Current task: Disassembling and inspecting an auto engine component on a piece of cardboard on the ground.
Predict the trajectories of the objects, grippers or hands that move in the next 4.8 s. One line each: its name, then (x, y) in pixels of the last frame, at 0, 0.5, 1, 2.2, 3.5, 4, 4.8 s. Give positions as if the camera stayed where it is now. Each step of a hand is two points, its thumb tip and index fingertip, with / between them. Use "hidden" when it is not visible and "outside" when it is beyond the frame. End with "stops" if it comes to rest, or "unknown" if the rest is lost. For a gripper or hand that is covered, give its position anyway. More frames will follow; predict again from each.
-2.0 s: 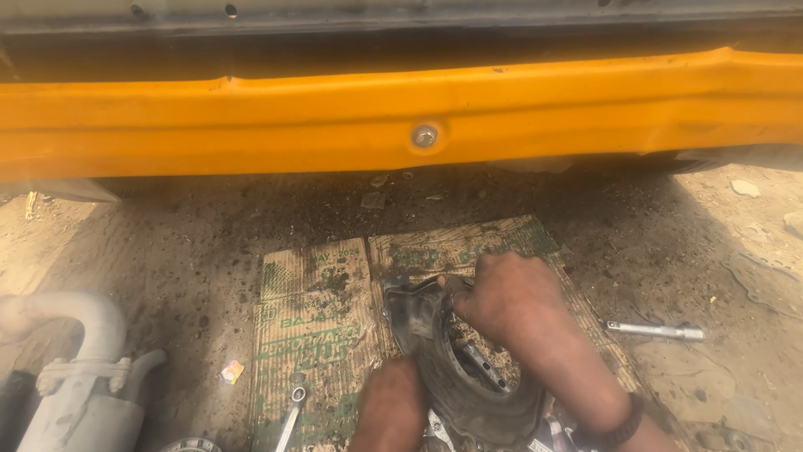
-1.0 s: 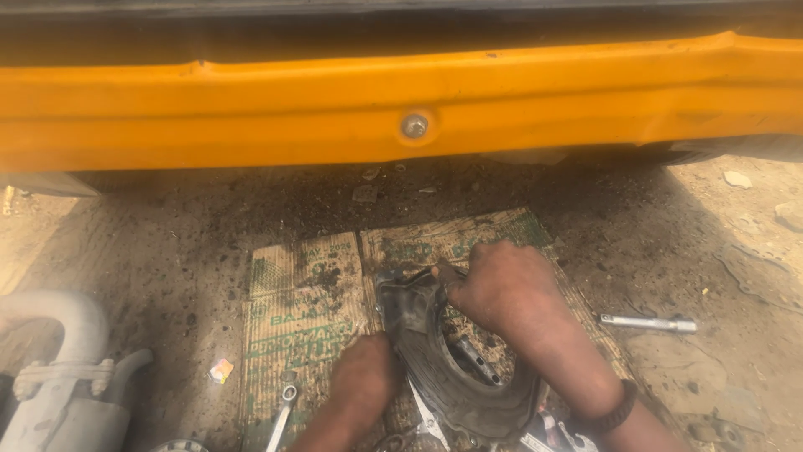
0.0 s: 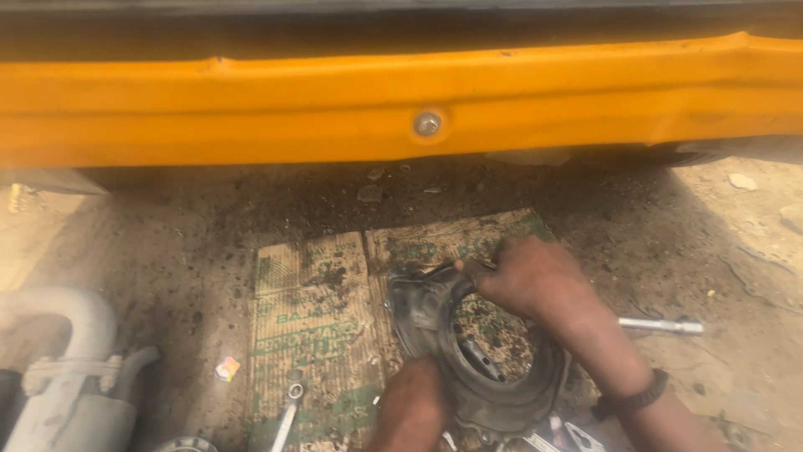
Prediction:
round black fan cover with large opening: (479, 352) (482, 353) (487, 353) (485, 350) (469, 352) (467, 357) (464, 363)
left hand: (436, 393)/(432, 379) (450, 409)/(443, 393) (397, 338)/(400, 333) (404, 329)/(411, 308) (441, 404)/(415, 402) (427, 397)/(431, 405) (434, 412)/(436, 424)
right hand: (454, 265)/(510, 290) (466, 266)/(511, 275) (487, 285)/(508, 278) (489, 279)/(519, 293) (448, 267)/(497, 284) (451, 288)/(494, 301) (439, 290)/(490, 304)

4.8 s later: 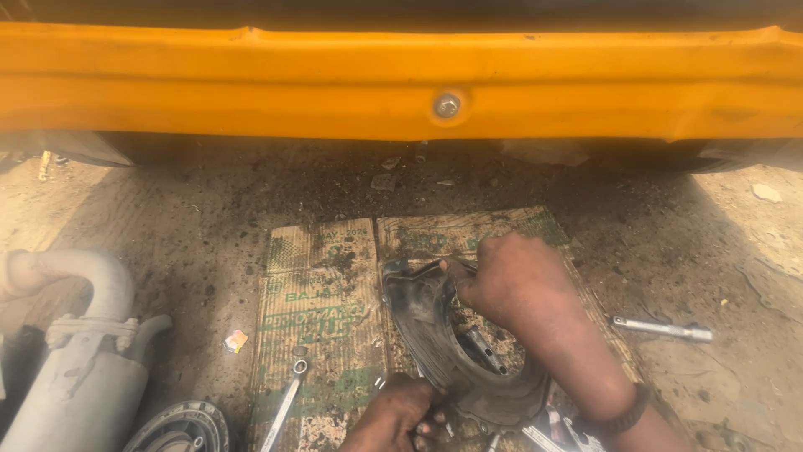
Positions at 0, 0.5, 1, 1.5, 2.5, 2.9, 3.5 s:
left hand: (432, 395)/(434, 407) (450, 408)/(447, 418) (443, 420)/(436, 405) (462, 419)/(449, 433) (433, 389)/(420, 400) (463, 399)/(459, 420) (445, 391)/(443, 402)
right hand: (444, 274)/(494, 290) (442, 271)/(495, 303) (439, 274)/(490, 308) (444, 277)/(498, 315) (444, 270)/(494, 296) (437, 282)/(492, 309) (482, 281)/(493, 276)

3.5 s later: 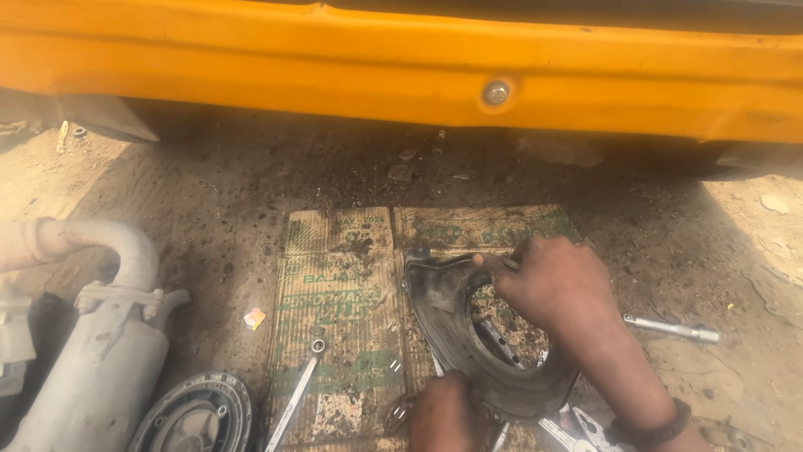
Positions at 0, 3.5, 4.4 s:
round black fan cover with large opening: (492, 336) (546, 399) (554, 397)
left hand: (466, 386)/(463, 397) (478, 382)/(489, 373) (467, 417)/(488, 401)
right hand: (513, 279)/(523, 275) (641, 424)/(611, 417) (638, 414)/(616, 421)

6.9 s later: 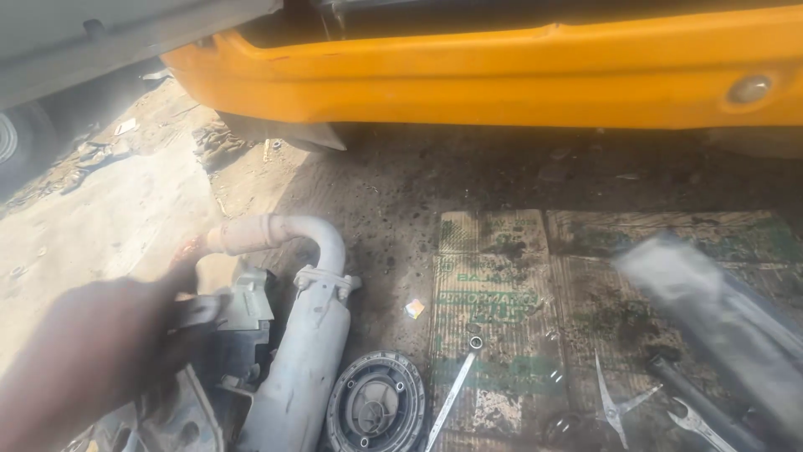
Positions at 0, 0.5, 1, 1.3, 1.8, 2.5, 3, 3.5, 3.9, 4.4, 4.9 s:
round black fan cover with large opening: hidden (380, 386) (478, 370) stops
flat metal scraper blade: (201, 310) hidden hidden hidden hidden hidden hidden (533, 363) (582, 315) (659, 345) (653, 343)
dusty angular engine shroud: (176, 412) (249, 392) (338, 369) (401, 352) (680, 366) outside outside (763, 387) (735, 393) (774, 406) (762, 397)

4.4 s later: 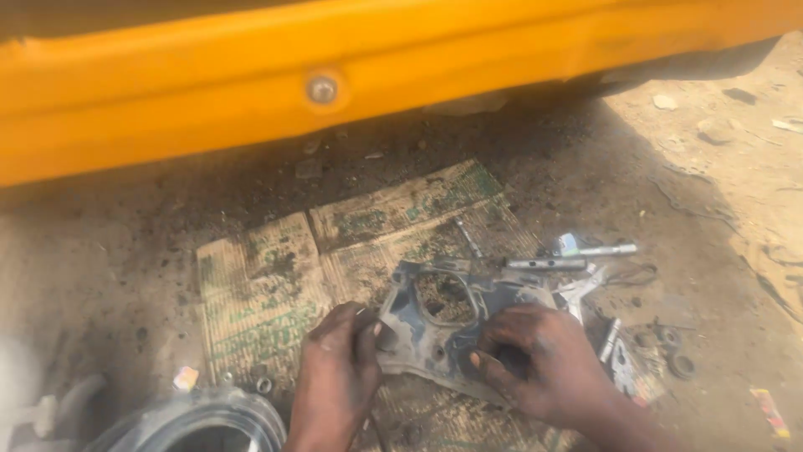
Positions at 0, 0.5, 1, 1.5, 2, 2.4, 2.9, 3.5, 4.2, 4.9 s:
flat metal scraper blade: (368, 320) (362, 322) (358, 315) (346, 315) (331, 322) (358, 318) (337, 284) (364, 306) (311, 329) (402, 336)
dusty angular engine shroud: (462, 326) (449, 326) (435, 331) (428, 319) (428, 328) (433, 333) (431, 332) (441, 329) (431, 314) (436, 321)
left hand: (349, 314)/(350, 305) (344, 324)/(344, 305) (352, 344)/(370, 335) (341, 337)/(354, 329) (338, 338)/(350, 338) (344, 323)/(361, 326) (351, 311)/(362, 303) (372, 328)/(390, 309) (342, 321)/(342, 317) (406, 343)/(407, 328)
right hand: (481, 368)/(490, 360) (459, 372)/(469, 363) (424, 367)/(453, 372) (417, 367)/(429, 337) (418, 370)/(439, 347) (423, 365)/(438, 348) (432, 366)/(441, 333) (429, 359)/(443, 328) (451, 345)/(455, 311) (444, 335)/(446, 316)

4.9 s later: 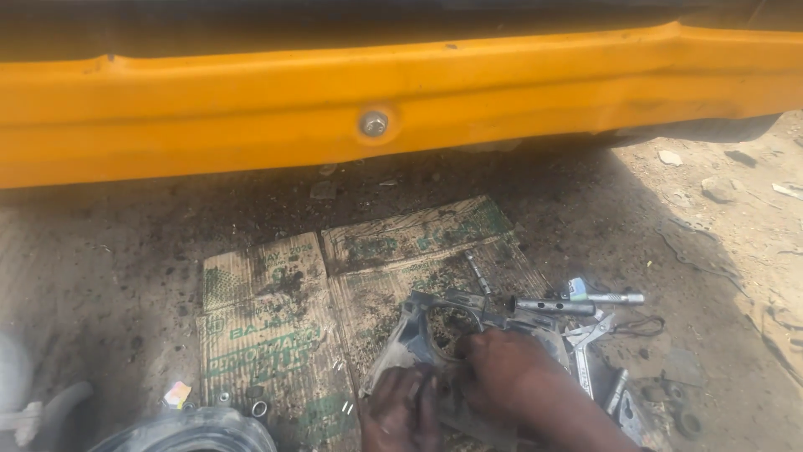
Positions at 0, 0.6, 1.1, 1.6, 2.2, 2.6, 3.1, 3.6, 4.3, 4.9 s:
flat metal scraper blade: (424, 377) (372, 356) (447, 386) (418, 345) (448, 388) (446, 390) (443, 393) (439, 395) (410, 400) (407, 375)
left hand: (428, 385)/(430, 369) (386, 358)/(392, 348) (457, 420)/(450, 401) (421, 382)/(430, 362) (474, 420)/(473, 398) (413, 373)/(423, 356) (452, 405)/(452, 400) (442, 411)/(437, 383) (412, 394)/(417, 385) (421, 379)/(412, 383)
right hand: (467, 379)/(467, 359) (476, 357)/(468, 352) (476, 353)/(467, 338) (480, 351)/(465, 348) (482, 349)/(465, 348) (481, 349)/(465, 349) (477, 347)/(465, 347) (474, 349)/(462, 347) stops

